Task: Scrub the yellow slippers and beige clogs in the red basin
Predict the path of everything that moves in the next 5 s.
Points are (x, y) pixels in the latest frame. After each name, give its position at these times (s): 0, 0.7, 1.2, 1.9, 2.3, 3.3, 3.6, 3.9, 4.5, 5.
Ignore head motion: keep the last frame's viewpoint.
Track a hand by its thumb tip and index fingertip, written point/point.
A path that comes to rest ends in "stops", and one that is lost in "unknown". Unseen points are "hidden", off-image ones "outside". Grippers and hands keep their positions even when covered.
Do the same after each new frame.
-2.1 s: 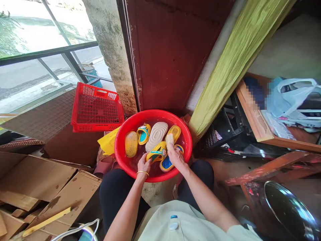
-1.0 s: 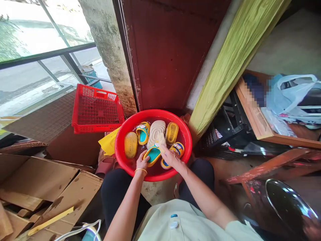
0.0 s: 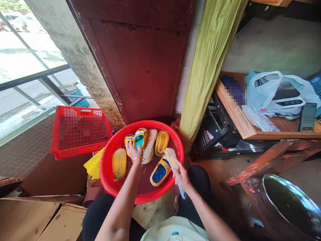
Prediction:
scrub brush with pale bristles and blue handle: (173, 163) (174, 161) (173, 160) (140, 172) (153, 158) (148, 182) (147, 159) (152, 159) (148, 171) (146, 164)
yellow slipper with blue insole: (162, 143) (161, 140) (150, 161) (147, 162) (137, 168) (136, 165) (139, 168) (139, 167) (136, 168) (136, 169)
left hand: (143, 145)/(138, 138) (165, 150)/(159, 143) (148, 167)/(147, 162) (133, 169)/(146, 168) (131, 170)/(143, 167) (132, 171)/(140, 166) (136, 169)/(142, 167) (136, 169)/(143, 168) (134, 170)/(138, 168) (140, 172)/(138, 168)
right hand: (174, 168)/(174, 160) (175, 169)/(175, 160) (173, 169)/(174, 159) (146, 186)/(140, 174) (155, 168)/(152, 157) (152, 195)/(149, 182) (151, 173)/(147, 160) (152, 168)/(151, 157) (150, 185)/(147, 172) (149, 179)/(145, 168)

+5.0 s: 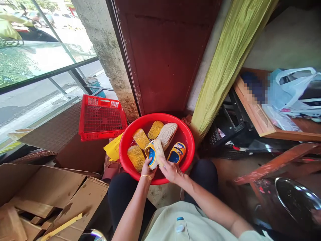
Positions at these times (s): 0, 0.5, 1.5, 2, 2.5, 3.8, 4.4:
scrub brush with pale bristles and blue handle: (160, 152) (182, 150) (185, 151) (172, 147) (164, 148) (160, 154) (160, 147)
yellow slipper with blue insole: (151, 155) (160, 135) (155, 129) stops
yellow slipper with blue insole: (177, 153) (177, 153) (178, 161) (156, 151) (154, 153) (154, 150) (155, 153)
left hand: (153, 158)/(151, 155) (157, 143)/(152, 136) (163, 153)/(162, 154) (154, 155)/(150, 152) (155, 155)/(153, 154) (151, 152)/(153, 154) (157, 158)/(154, 153)
right hand: (161, 165)/(158, 156) (183, 155)/(183, 149) (184, 154)/(184, 148) (172, 155)/(173, 147) (163, 156)/(164, 147) (163, 168)/(159, 158) (164, 161)/(160, 152)

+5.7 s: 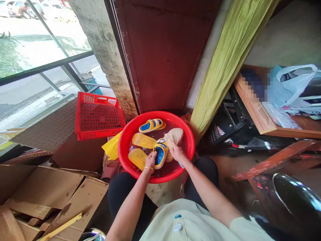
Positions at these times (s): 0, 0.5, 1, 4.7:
scrub brush with pale bristles and blue handle: (170, 143) (163, 148) (159, 149) (157, 151)
yellow slipper with blue insole: (160, 153) (157, 155) hidden (166, 131)
right hand: (170, 150)/(169, 143) (165, 159)/(163, 151) (162, 162)/(157, 156) (160, 165)/(155, 156)

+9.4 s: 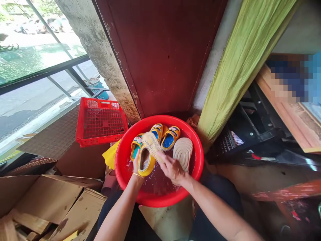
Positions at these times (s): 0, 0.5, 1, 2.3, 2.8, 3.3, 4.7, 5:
scrub brush with pale bristles and blue handle: (153, 147) (159, 148) (154, 153) (156, 172) (165, 164) (162, 173) (164, 150) (164, 148)
yellow clog with green dinosaur: (146, 159) (146, 159) hidden (146, 156) (159, 162) hidden hidden (144, 153)
right hand: (160, 166)/(156, 155) (161, 166)/(164, 149) (164, 165)/(162, 151) (164, 183)/(156, 169) (168, 171)/(161, 166) (171, 183)/(160, 172) (172, 163)/(166, 151) (171, 166)/(167, 152)

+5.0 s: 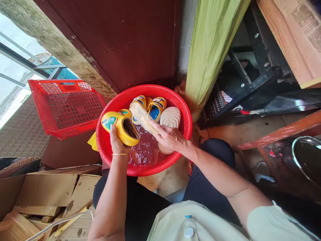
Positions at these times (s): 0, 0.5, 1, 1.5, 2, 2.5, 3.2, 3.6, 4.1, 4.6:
scrub brush with pale bristles and blue handle: (144, 118) (137, 140) (139, 146) (168, 104) (168, 102) (171, 96) (177, 102) (166, 106) (154, 110) (164, 106)
yellow clog with green dinosaur: (120, 128) (122, 132) (123, 134) (122, 127) (115, 115) (130, 122) (130, 122) (130, 122) (130, 122) hidden
beige clog: (170, 127) (170, 127) (170, 127) (170, 127) (170, 127) (169, 135) (163, 126) (143, 127) (132, 129) (120, 123)
left hand: (114, 125)/(121, 121) (113, 129)/(123, 124) (115, 128)/(128, 124) (125, 130)/(121, 123) (126, 119)/(110, 115) (176, 137)/(163, 123) (157, 142)/(147, 121) (152, 137)/(138, 120) (145, 130)/(139, 119) (117, 123)/(128, 117)
right hand: (156, 135)/(149, 123) (160, 144)/(151, 142) (157, 140)/(147, 138) (170, 122)/(170, 110) (170, 119)/(170, 109) (172, 115)/(171, 107) (174, 116)/(176, 109) (162, 121)/(163, 116) (156, 127)/(155, 118) (165, 119)/(166, 110)

